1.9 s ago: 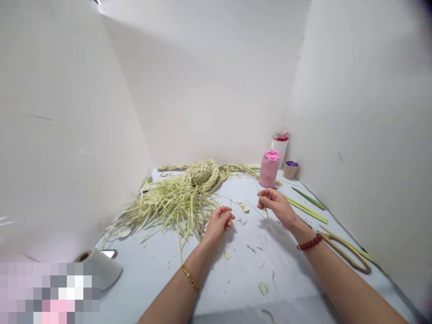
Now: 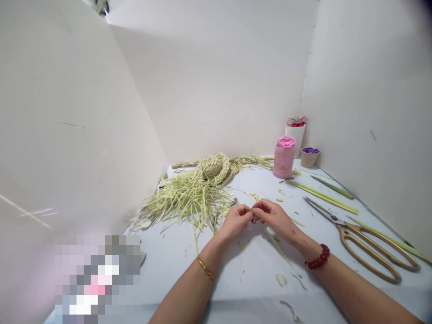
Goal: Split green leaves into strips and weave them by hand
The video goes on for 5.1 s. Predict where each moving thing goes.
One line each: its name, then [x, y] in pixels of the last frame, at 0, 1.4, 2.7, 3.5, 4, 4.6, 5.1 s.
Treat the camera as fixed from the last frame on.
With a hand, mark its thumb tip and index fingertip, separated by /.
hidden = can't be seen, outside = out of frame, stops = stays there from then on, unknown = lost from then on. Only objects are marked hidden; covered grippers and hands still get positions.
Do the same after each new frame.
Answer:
thin pale leaf strip: [269, 235] [278, 239] [252, 214] [254, 212] stops
left hand: [257, 214]/[256, 221] [254, 213]/[259, 217] [255, 210]/[249, 207] [258, 211]/[252, 213] [252, 209]/[248, 211] [252, 212]/[248, 207] [251, 212]/[253, 211]
right hand: [255, 209]/[254, 212] [254, 209]/[263, 215] [260, 204]/[260, 211] [258, 208]/[249, 202] [257, 208]/[256, 214] [255, 210]/[255, 214] [257, 213]/[257, 218]

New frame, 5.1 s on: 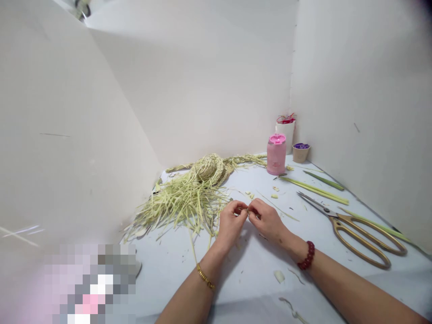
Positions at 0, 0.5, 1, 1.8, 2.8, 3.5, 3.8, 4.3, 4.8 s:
broad pale green leaf: [313, 190] [313, 190] [313, 190] [313, 190] [313, 190] [299, 185] [287, 181] [262, 200] [252, 212]
thin pale leaf strip: [247, 211] [248, 208] [249, 209] [240, 188] hidden [255, 194] stops
left hand: [246, 212]/[248, 211] [245, 210]/[246, 210] [243, 205]/[243, 210] [209, 188]/[210, 190] [209, 191]/[202, 183] [213, 196]/[209, 189] [209, 191]/[201, 182] [218, 189]/[218, 187] [247, 196]/[248, 207]
right hand: [252, 213]/[252, 218] [250, 210]/[247, 212] [255, 210]/[255, 213] [268, 194]/[267, 200] [267, 192]/[263, 197] [309, 186]/[307, 187] [287, 182]/[289, 186] [259, 197]/[265, 202] [300, 161]/[297, 162]

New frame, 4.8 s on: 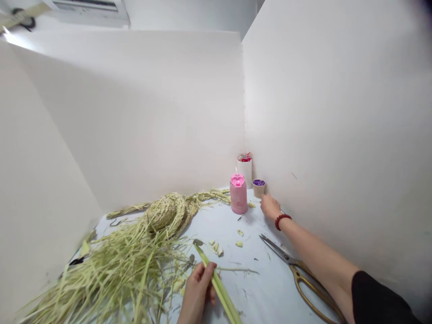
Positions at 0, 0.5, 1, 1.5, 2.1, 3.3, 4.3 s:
broad pale green leaf: [218, 284] [218, 281] [218, 310] outside [218, 322] hidden [191, 277]
thin pale leaf strip: hidden hidden hidden hidden hidden [221, 262] [218, 276]
left hand: [213, 260]/[214, 273] [212, 262]/[216, 265] [217, 270]/[216, 264] [204, 263]/[209, 267] [213, 269]/[213, 274] [192, 278]/[198, 268] [217, 272]/[217, 269]
right hand: [262, 202]/[260, 203] [257, 202]/[255, 201] [229, 253]/[236, 253] [226, 299]/[228, 302] [224, 284]/[228, 296] [244, 270]/[246, 276] [221, 272]/[227, 288]

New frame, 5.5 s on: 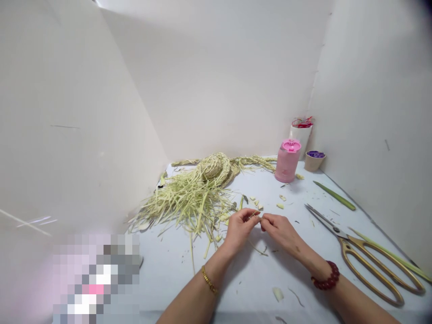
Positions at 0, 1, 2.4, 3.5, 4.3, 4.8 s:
left hand: [260, 218]/[260, 216] [257, 219]/[263, 221] [253, 219]/[260, 217] [263, 216]/[262, 217] [260, 215]/[254, 222] [259, 214]/[255, 219]
right hand: [263, 221]/[266, 231] [260, 220]/[261, 225] [259, 216]/[260, 223] [261, 216]/[268, 225] [261, 219]/[257, 216] [262, 218]/[259, 221]

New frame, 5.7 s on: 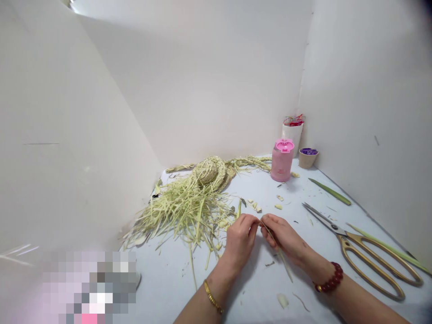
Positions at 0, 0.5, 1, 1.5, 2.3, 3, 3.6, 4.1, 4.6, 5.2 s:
thin pale leaf strip: [275, 244] [278, 256] [279, 256] [279, 255] [257, 227] [260, 223] stops
left hand: [256, 223]/[262, 227] [257, 225]/[263, 229] [263, 230]/[269, 235] [265, 230]/[268, 234] [263, 229]/[261, 228] [264, 223]/[259, 227] [259, 223]/[251, 223] [257, 224]/[257, 221] [255, 223]/[257, 224] [255, 222]/[256, 226]
right hand: [261, 215]/[263, 228] [259, 220]/[268, 230] [261, 222]/[270, 228] [262, 220]/[270, 227] [259, 222]/[259, 228] [263, 220]/[263, 225] [262, 223]/[261, 227] [261, 227]/[263, 231] [261, 221]/[260, 226] [262, 223]/[263, 227]

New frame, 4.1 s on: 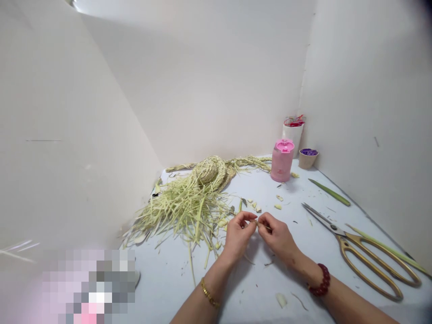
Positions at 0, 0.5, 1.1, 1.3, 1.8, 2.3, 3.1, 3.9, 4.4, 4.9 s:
broad pale green leaf: [240, 207] [240, 207] [240, 207] [240, 207] [240, 207] [240, 207] [239, 235] [256, 226] [268, 220] [268, 220]
left hand: [256, 224]/[256, 220] [254, 223]/[256, 224] [254, 222]/[255, 226] [252, 217]/[251, 223] [251, 220]/[249, 228] [228, 226]/[228, 235] [237, 243]/[233, 245] [261, 242]/[256, 247] [265, 232]/[265, 231] [262, 230]/[261, 230]
right hand: [260, 226]/[262, 231] [260, 221]/[259, 225] [261, 223]/[262, 226] [263, 224]/[264, 227] [256, 223]/[258, 230] [266, 215]/[273, 226] [268, 218]/[273, 229] [254, 240]/[260, 239] [267, 226]/[270, 228] [267, 229]/[266, 229]

